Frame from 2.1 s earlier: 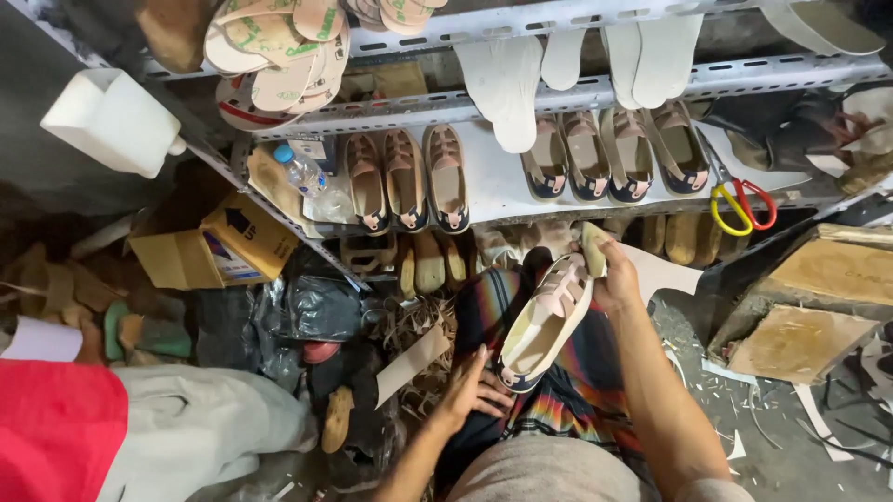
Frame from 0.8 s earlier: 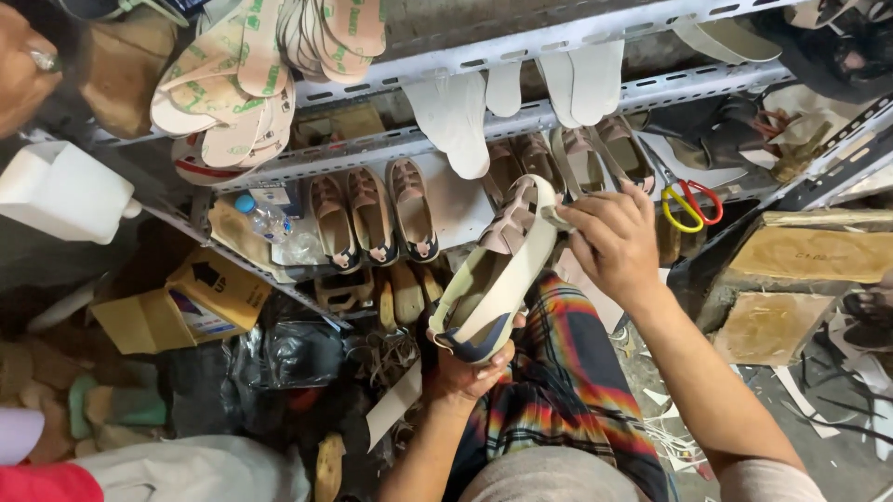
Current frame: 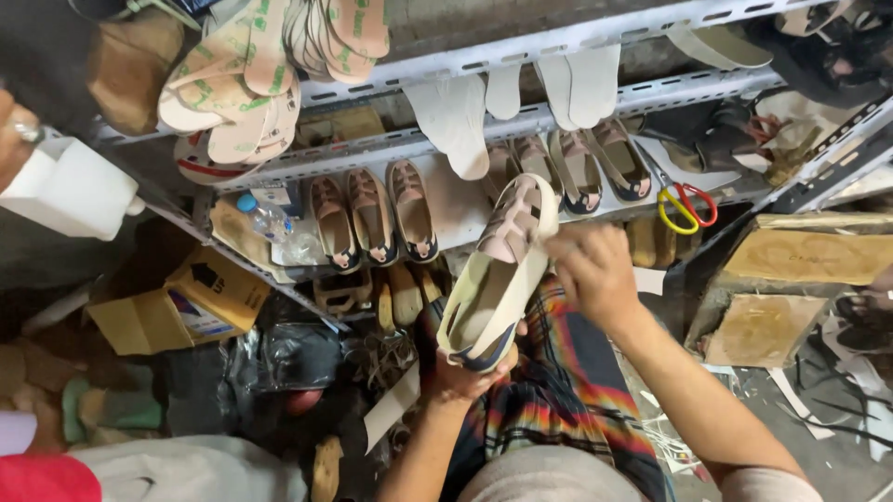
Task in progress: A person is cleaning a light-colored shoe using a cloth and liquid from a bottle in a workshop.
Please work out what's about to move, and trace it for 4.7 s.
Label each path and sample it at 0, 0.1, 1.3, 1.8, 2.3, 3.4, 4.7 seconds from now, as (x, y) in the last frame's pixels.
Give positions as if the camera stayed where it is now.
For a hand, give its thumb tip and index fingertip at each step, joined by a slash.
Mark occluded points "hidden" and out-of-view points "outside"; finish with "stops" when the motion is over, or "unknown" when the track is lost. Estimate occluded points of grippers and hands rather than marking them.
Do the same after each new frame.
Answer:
cream shoe with pink straps and navy heel: (498, 273) (499, 273) (501, 272) (523, 299) (529, 311) (538, 292) (529, 313)
small beige cleaning cloth: (553, 240) (524, 278) (533, 292) (566, 269) (558, 224) hidden (561, 223)
left hand: (448, 314)/(500, 334) (456, 308)/(503, 336) (459, 309)/(511, 325) (496, 328)/(502, 285) (492, 341)/(504, 303) (496, 323)/(511, 293) (503, 356)/(497, 312)
right hand: (551, 271)/(540, 260) (538, 299)/(520, 285) (535, 305)/(527, 295) (561, 249)/(558, 244) (564, 229)/(534, 249) (537, 328)/(543, 329) (569, 237)/(561, 228)

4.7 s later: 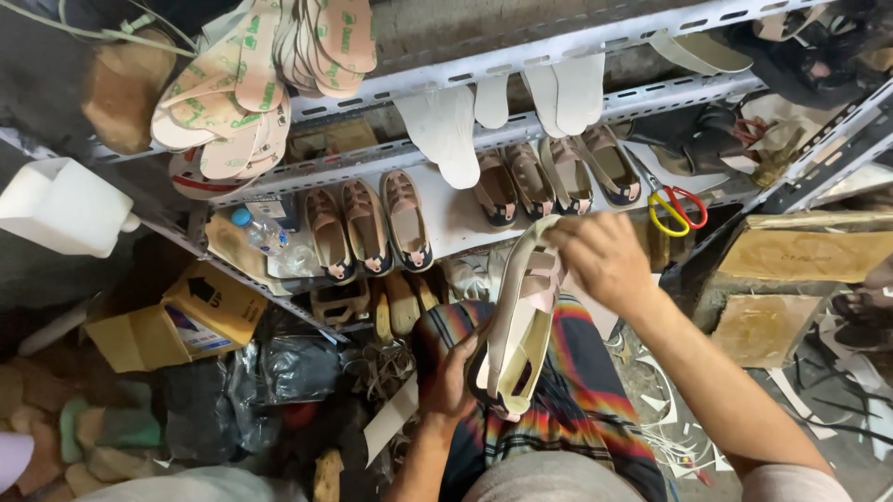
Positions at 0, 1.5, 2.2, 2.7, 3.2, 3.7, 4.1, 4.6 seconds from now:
cream shoe with pink straps and navy heel: (519, 318) (508, 299) (510, 306) (505, 310) (520, 324) (515, 312) (521, 306) (508, 306)
small beige cleaning cloth: (547, 229) (551, 258) (533, 239) (546, 231) (541, 232) (549, 227) (525, 265) (538, 266)
left hand: (495, 362)/(488, 319) (498, 357)/(480, 323) (500, 368)/(478, 330) (489, 365)/(469, 332) (468, 351)/(503, 325) (468, 343)/(493, 322) (509, 372)/(487, 331) (481, 358)/(473, 326)
right hand: (555, 242)/(548, 234) (580, 246)/(560, 267) (548, 257)/(534, 245) (555, 244)/(549, 231) (549, 251)/(542, 237) (560, 247)/(551, 238) (540, 289)/(529, 282) (554, 276)/(542, 269)

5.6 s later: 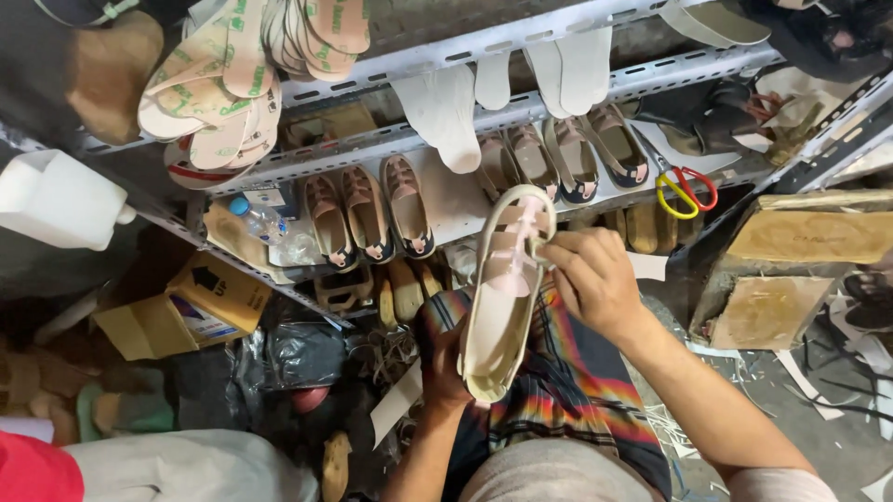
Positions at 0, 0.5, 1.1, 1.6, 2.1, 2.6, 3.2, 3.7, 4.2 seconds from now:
cream shoe with pink straps and navy heel: (505, 294) (510, 285) (523, 286) (516, 281) (509, 285) (522, 296) (525, 304) (516, 297) (501, 281)
small beige cleaning cloth: (539, 250) (529, 265) (536, 261) (526, 269) (564, 256) (588, 224) (559, 241) (585, 212) (552, 242)
left hand: (482, 344)/(479, 323) (469, 309)/(494, 308) (497, 349)/(486, 301) (460, 320)/(479, 289) (506, 350)/(474, 312) (506, 368)/(478, 316) (473, 329)/(501, 317) (491, 353)/(484, 319) (454, 331)/(504, 325)
right hand: (559, 258)/(545, 251) (542, 283)/(530, 265) (550, 275)/(539, 260) (546, 293)/(530, 279) (578, 266)/(567, 257) (607, 242)/(590, 226) (567, 257)/(560, 250) (597, 217)/(588, 208) (559, 251)/(544, 243)

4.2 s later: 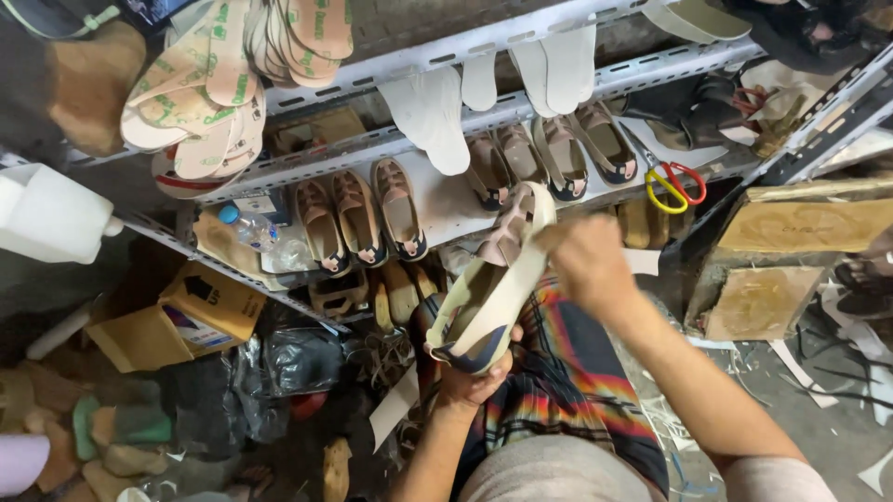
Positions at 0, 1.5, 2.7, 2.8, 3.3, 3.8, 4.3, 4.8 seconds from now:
cream shoe with pink straps and navy heel: (493, 280) (500, 280) (501, 275) (504, 270) (504, 260) (501, 258) (503, 259) (493, 266)
small beige cleaning cloth: (541, 240) hidden (553, 224) (548, 257) (528, 250) (494, 309) (520, 273) (528, 291)
left hand: (447, 331)/(496, 324) (452, 316)/(512, 331) (458, 315)/(509, 317) (457, 315)/(513, 319) (452, 300)/(500, 307) (450, 304)/(498, 305) (445, 307)/(495, 299) (444, 320)/(495, 304)
right hand: (549, 249)/(533, 242) (546, 275)/(544, 281) (568, 233)/(560, 224) (556, 267)/(547, 261) (542, 262)/(533, 251) (514, 325)/(500, 313) (546, 293)/(527, 276) (531, 282)/(513, 293)

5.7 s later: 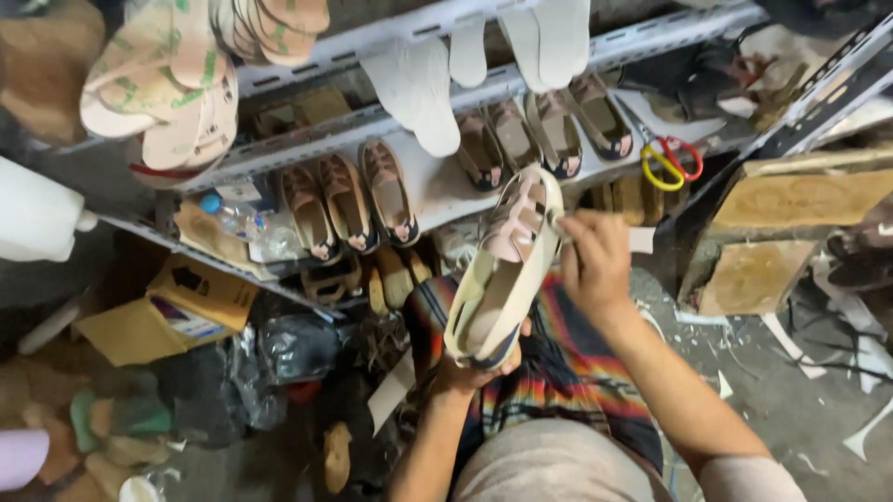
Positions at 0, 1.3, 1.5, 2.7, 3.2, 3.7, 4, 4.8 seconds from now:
cream shoe with pink straps and navy heel: (504, 268) (526, 258) (524, 258) (491, 223) (459, 239) (464, 245) (457, 244) (450, 240)
small beige cleaning cloth: (557, 222) hidden hidden (498, 304) (522, 291) (527, 279) (521, 276) (518, 255)
left hand: (467, 307)/(507, 326) (503, 300)/(506, 264) (500, 301)/(501, 266) (482, 276)/(473, 243) (487, 267)/(455, 241) (475, 274)/(476, 250) (475, 275)/(471, 250) (472, 271)/(465, 243)
right hand: (571, 237)/(560, 221) (537, 297)/(540, 293) (536, 284)/(542, 287) (516, 316)/(517, 316) (537, 312)/(526, 296) (544, 298)/(530, 288) (534, 291)/(519, 281) (539, 269)/(525, 257)

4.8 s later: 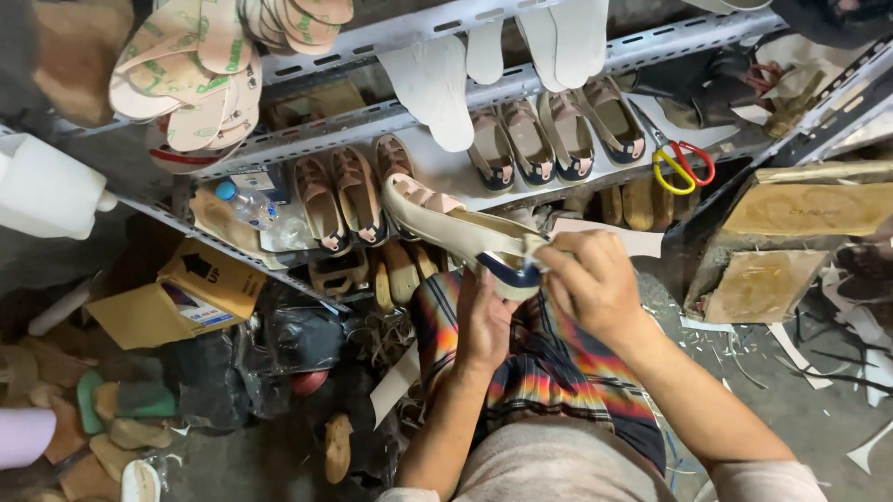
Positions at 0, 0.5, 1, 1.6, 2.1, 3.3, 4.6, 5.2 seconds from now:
cream shoe with pink straps and navy heel: (465, 234) (465, 235) (473, 238) (496, 245) (501, 236) (502, 240) (488, 236) (487, 235)
small beige cleaning cloth: (533, 251) (548, 246) (542, 248) (533, 258) (522, 277) (526, 282) (512, 296) (526, 291)
left hand: (486, 266)/(480, 237) (480, 267)/(477, 240) (474, 265)/(492, 239) (469, 265)/(509, 255) (457, 251)/(492, 251) (450, 268)/(508, 263) (443, 268)/(483, 243) (448, 272)/(486, 253)
right hand: (553, 266)/(540, 253) (564, 257)/(552, 245) (555, 268)/(546, 253) (551, 269)/(538, 258) (517, 310)/(509, 307) (539, 291)/(524, 285) (521, 305)/(507, 295) (516, 286)/(513, 276)

